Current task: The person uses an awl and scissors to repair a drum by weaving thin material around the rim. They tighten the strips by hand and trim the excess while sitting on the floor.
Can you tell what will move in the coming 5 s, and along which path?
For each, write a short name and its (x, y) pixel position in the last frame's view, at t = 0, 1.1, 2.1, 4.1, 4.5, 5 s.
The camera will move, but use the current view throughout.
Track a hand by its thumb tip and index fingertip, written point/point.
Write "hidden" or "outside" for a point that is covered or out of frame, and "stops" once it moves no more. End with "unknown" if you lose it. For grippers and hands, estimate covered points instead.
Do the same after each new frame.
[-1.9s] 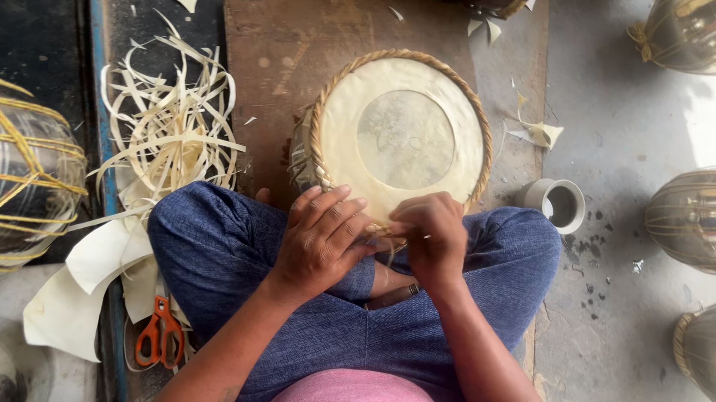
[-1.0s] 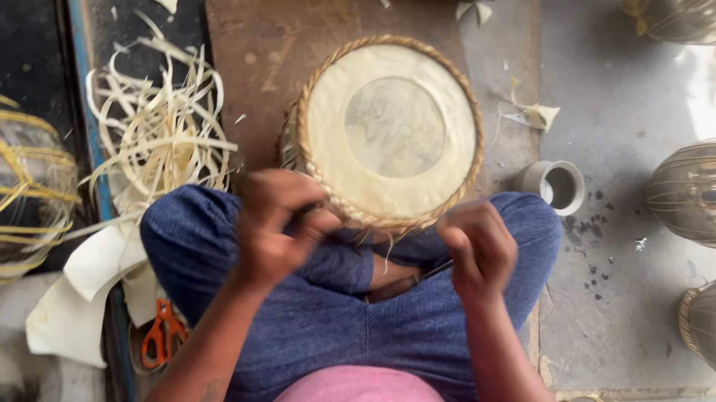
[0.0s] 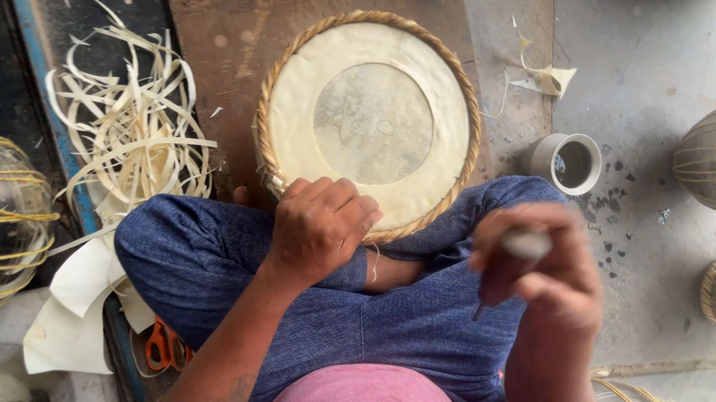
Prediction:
drum with cream skin and braided rim: (369, 127) (354, 123) (307, 100) (376, 144) (325, 121) (357, 124)
wooden-handled awl: (509, 268) hidden (291, 104) (321, 157) (385, 159) (385, 159)
left hand: (378, 213)/(369, 210) (369, 198)/(354, 204) (322, 183)/(324, 154) (396, 87)/(395, 28) (370, 49)/(353, 2) (394, 51)/(377, 5)

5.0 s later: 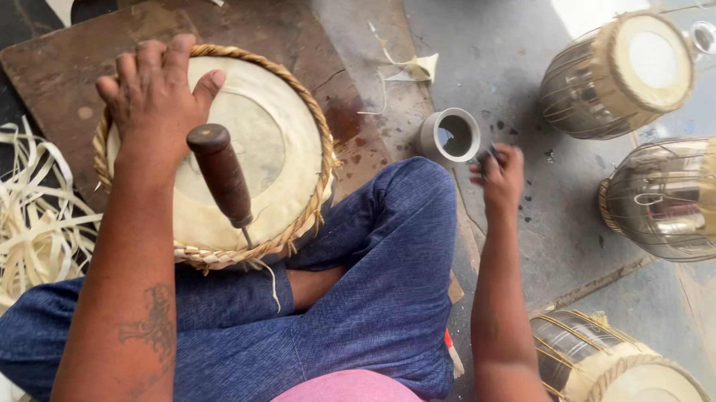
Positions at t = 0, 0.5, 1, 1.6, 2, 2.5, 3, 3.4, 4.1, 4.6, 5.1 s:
drum with cream skin and braided rim: (217, 156) (209, 165) (215, 158) (212, 157) (208, 157) (207, 160) (203, 164) (206, 163) (211, 164) (216, 167) (226, 177)
small dark wad of cloth: (490, 157) (446, 121) (263, 243) (238, 241) (282, 210) (288, 215) (264, 229) (280, 109) (246, 68) (301, 113) (220, 64)
left hand: (219, 77)/(186, 39) (194, 78)/(151, 41) (198, 72)/(153, 35) (192, 72)/(144, 36) (193, 75)/(147, 37) (193, 76)/(148, 39) (194, 80)/(149, 41) (193, 78)/(149, 41) (204, 79)/(163, 38) (208, 80)/(168, 42) (218, 91)/(178, 50)
right hand: (487, 162)/(490, 152) (448, 112)/(451, 102) (277, 248)/(258, 240) (253, 270)/(233, 265) (289, 221)/(284, 214) (304, 214)/(282, 206) (282, 233)/(259, 234) (288, 107)/(279, 101) (249, 58)/(244, 56) (313, 114)/(308, 101) (232, 58)/(229, 48)

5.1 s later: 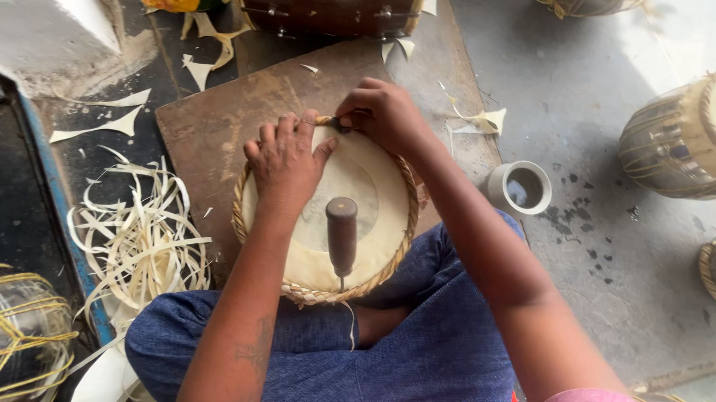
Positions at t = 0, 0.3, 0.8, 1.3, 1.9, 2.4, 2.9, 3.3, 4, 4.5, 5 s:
drum with cream skin and braided rim: (326, 210) (326, 211) (321, 212) (318, 212) (315, 212) (326, 195) (327, 194) (331, 205) (319, 200) (328, 209) (337, 210)
small dark wad of cloth: (339, 123) (375, 150) (383, 157) (502, 196) (535, 177) (375, 252) (416, 181) (323, 118) (242, 186) (243, 178) (256, 154)
left hand: (332, 142)/(308, 112) (333, 143)/(308, 115) (330, 144)/(309, 112) (324, 146)/(302, 120) (313, 141)/(285, 115) (277, 159)/(247, 131) (279, 162)/(257, 136) (281, 170)/(262, 142) (200, 166)/(266, 149) (194, 170)/(269, 151) (205, 167)/(274, 154)
right hand: (349, 119)/(348, 112) (384, 147)/(386, 146) (396, 161)/(393, 154) (515, 204)/(510, 193) (527, 180)/(534, 163) (387, 261)/(384, 243) (415, 179)/(412, 170) (326, 117)/(317, 107) (251, 183)/(236, 175) (241, 186)/(231, 180) (252, 163)/(244, 158)

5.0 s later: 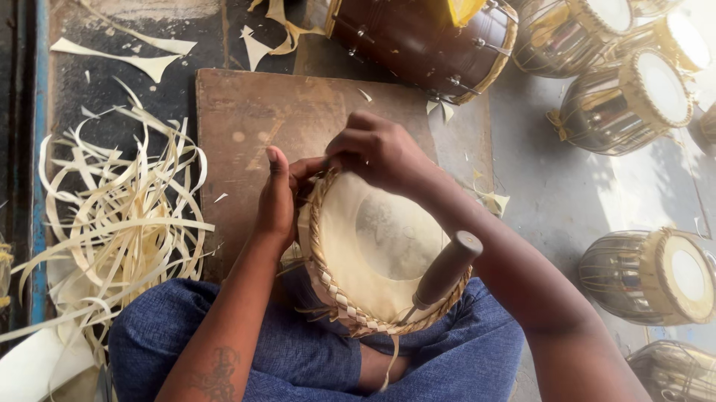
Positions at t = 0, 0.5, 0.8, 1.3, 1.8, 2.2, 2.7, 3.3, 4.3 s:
drum with cream skin and braided rim: (383, 246) (394, 245) (400, 234) (403, 236) (401, 236) (400, 235) (401, 238) (394, 232) (394, 232)
small dark wad of cloth: (338, 165) (377, 151) (388, 143) (447, 169) (463, 277) (416, 323) (471, 330) (502, 334) hidden
thin cream hide lacing strip: (393, 360) (393, 360) (393, 360) (393, 360) (393, 360) (393, 360) (393, 360) (393, 360) (378, 345)
left hand: (268, 154)/(333, 163) (296, 158)/(334, 158) (339, 180)/(341, 157) (338, 177)/(341, 158) (332, 175)/(335, 156) (331, 178)/(335, 157) (323, 185)/(326, 159) (288, 204)/(288, 189) (390, 357)/(379, 367)
right hand: (329, 172)/(324, 164) (377, 158)/(373, 151) (393, 151)/(394, 148) (447, 175)/(446, 168) (463, 286)/(464, 277) (424, 339)/(425, 325) (454, 312)/(457, 309) (500, 338)/(507, 333) (389, 373)/(380, 375)

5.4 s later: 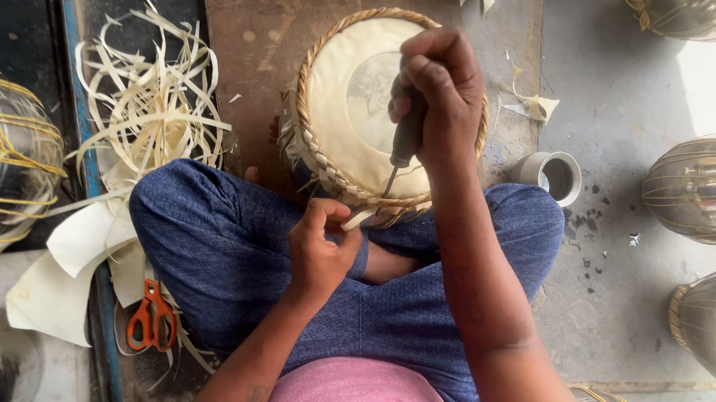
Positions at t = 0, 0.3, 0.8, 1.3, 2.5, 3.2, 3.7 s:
wooden-handled awl: (409, 128) (407, 124) (406, 122) hidden (420, 113) stops
left hand: (355, 221)/(343, 210) (358, 219)/(347, 206) (366, 218)/(353, 206) (368, 218)/(358, 204) (369, 209)/(357, 183) (375, 211)/(367, 176) (371, 219)/(363, 187)

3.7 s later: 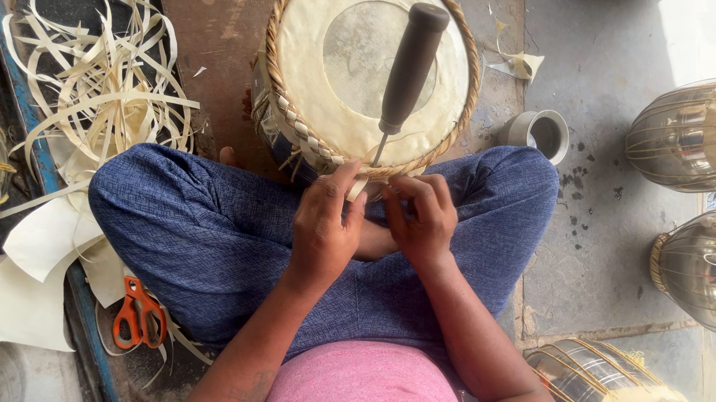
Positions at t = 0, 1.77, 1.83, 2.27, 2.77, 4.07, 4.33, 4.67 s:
drum with cream skin and braided rim: (369, 78) hidden (363, 75) (367, 75) (359, 67) (353, 80) (349, 87) (352, 96)
wooden-handled awl: (411, 71) (398, 83) (413, 54) outside (368, 289) (373, 233) (377, 250) (508, 200)
right hand: (386, 187)/(398, 181) (397, 35)/outside (382, 45)/outside (489, 26)/outside (382, 279)/(370, 253) (395, 216)/(402, 208) (379, 261)/(374, 231) (510, 210)/(534, 134)

